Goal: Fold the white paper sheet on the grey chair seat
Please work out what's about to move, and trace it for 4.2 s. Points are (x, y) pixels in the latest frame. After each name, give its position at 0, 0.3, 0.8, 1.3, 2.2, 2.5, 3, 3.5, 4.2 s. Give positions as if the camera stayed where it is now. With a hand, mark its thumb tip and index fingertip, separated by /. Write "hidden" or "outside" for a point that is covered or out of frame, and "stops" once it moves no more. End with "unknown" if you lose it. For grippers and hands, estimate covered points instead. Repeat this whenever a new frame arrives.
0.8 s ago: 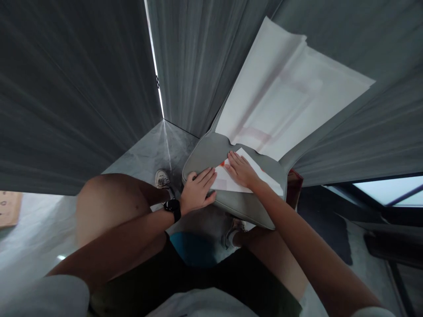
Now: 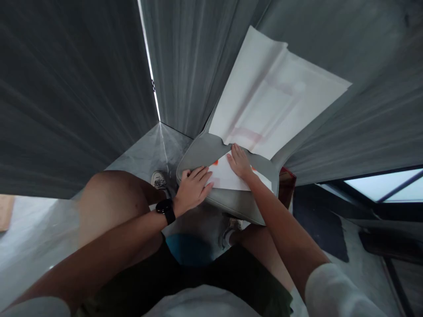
folded white paper with orange marks: (233, 176) (233, 176) (246, 177) (247, 178) (247, 188) (241, 179) (245, 186) (267, 195) (266, 193)
left hand: (209, 183)/(212, 174) (209, 178)/(211, 167) (216, 178)/(218, 163) (217, 182)/(217, 169) (226, 201)/(240, 202) (215, 189)/(231, 188) (220, 199)/(237, 197) (231, 215)/(242, 213) (236, 216)/(235, 214)
right hand: (227, 152)/(230, 145) (254, 161)/(254, 154) (261, 169)/(262, 161) (256, 180)/(257, 172) (254, 218)/(251, 205) (236, 214)/(236, 197) (234, 205)/(228, 200) (242, 217)/(238, 206) (246, 216)/(244, 216)

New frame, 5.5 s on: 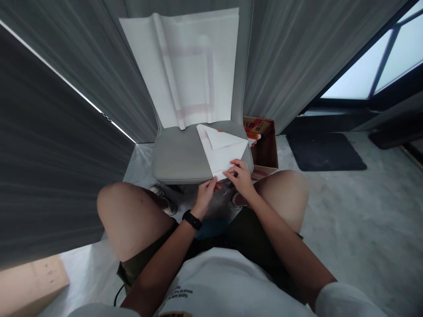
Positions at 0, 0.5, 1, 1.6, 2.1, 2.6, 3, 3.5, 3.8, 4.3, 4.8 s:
right hand: (223, 172)/(227, 175) (224, 171)/(229, 175) (224, 170)/(229, 174) (223, 170)/(228, 173) (224, 170)/(228, 173) (223, 170)/(229, 173) (223, 170)/(229, 173) (225, 168)/(230, 171) (225, 178)/(229, 189) (224, 177)/(226, 184) (226, 175)/(227, 187)

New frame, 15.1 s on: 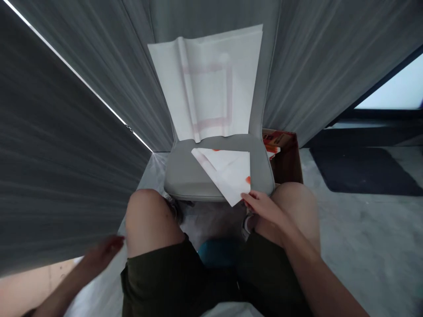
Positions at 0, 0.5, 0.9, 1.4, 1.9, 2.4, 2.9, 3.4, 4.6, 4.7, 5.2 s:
folded white paper with orange marks: (228, 171) (237, 169) (227, 162) (221, 166) (219, 166) (219, 164) stops
left hand: (128, 243)/(126, 243) (208, 176)/(214, 169) (215, 193)/(218, 179) (206, 203)/(221, 192) (214, 201)/(218, 199) (220, 188)/(218, 190) (220, 183)/(215, 187) (220, 184)/(216, 185) (212, 186)/(210, 189) (212, 185)/(211, 185) (225, 209)/(230, 191)
right hand: (238, 194)/(246, 203) (267, 170)/(272, 167) (255, 169)/(250, 163) (226, 206)/(217, 196) (232, 202)/(225, 198) (233, 189)/(232, 192) (234, 187)/(234, 193) (233, 188)/(234, 192) (234, 186)/(235, 188) (234, 186)/(236, 188) (232, 194)/(234, 186)

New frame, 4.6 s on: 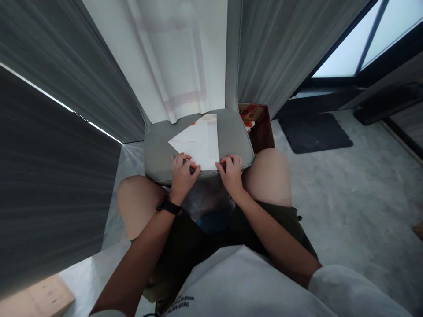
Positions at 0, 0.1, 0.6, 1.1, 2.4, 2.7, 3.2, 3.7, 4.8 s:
folded white paper with orange marks: (199, 141) (200, 141) (199, 142) (196, 143) (195, 143) (196, 142) (196, 143) (194, 143) (194, 162)
left hand: (197, 165)/(195, 169) (197, 165)/(196, 165) (213, 184)/(215, 168) (208, 183)/(210, 167) (204, 182)/(203, 163) (204, 184)/(205, 164) (206, 182)/(203, 162) (196, 180)/(200, 161) (203, 200)/(192, 182)
right hand: (218, 162)/(220, 163) (218, 162)/(220, 164) (217, 170)/(218, 162) (215, 182)/(214, 170) (210, 184)/(213, 169) (211, 185)/(212, 169) (212, 179)/(212, 165) (228, 176)/(221, 168) (221, 171)/(217, 156)

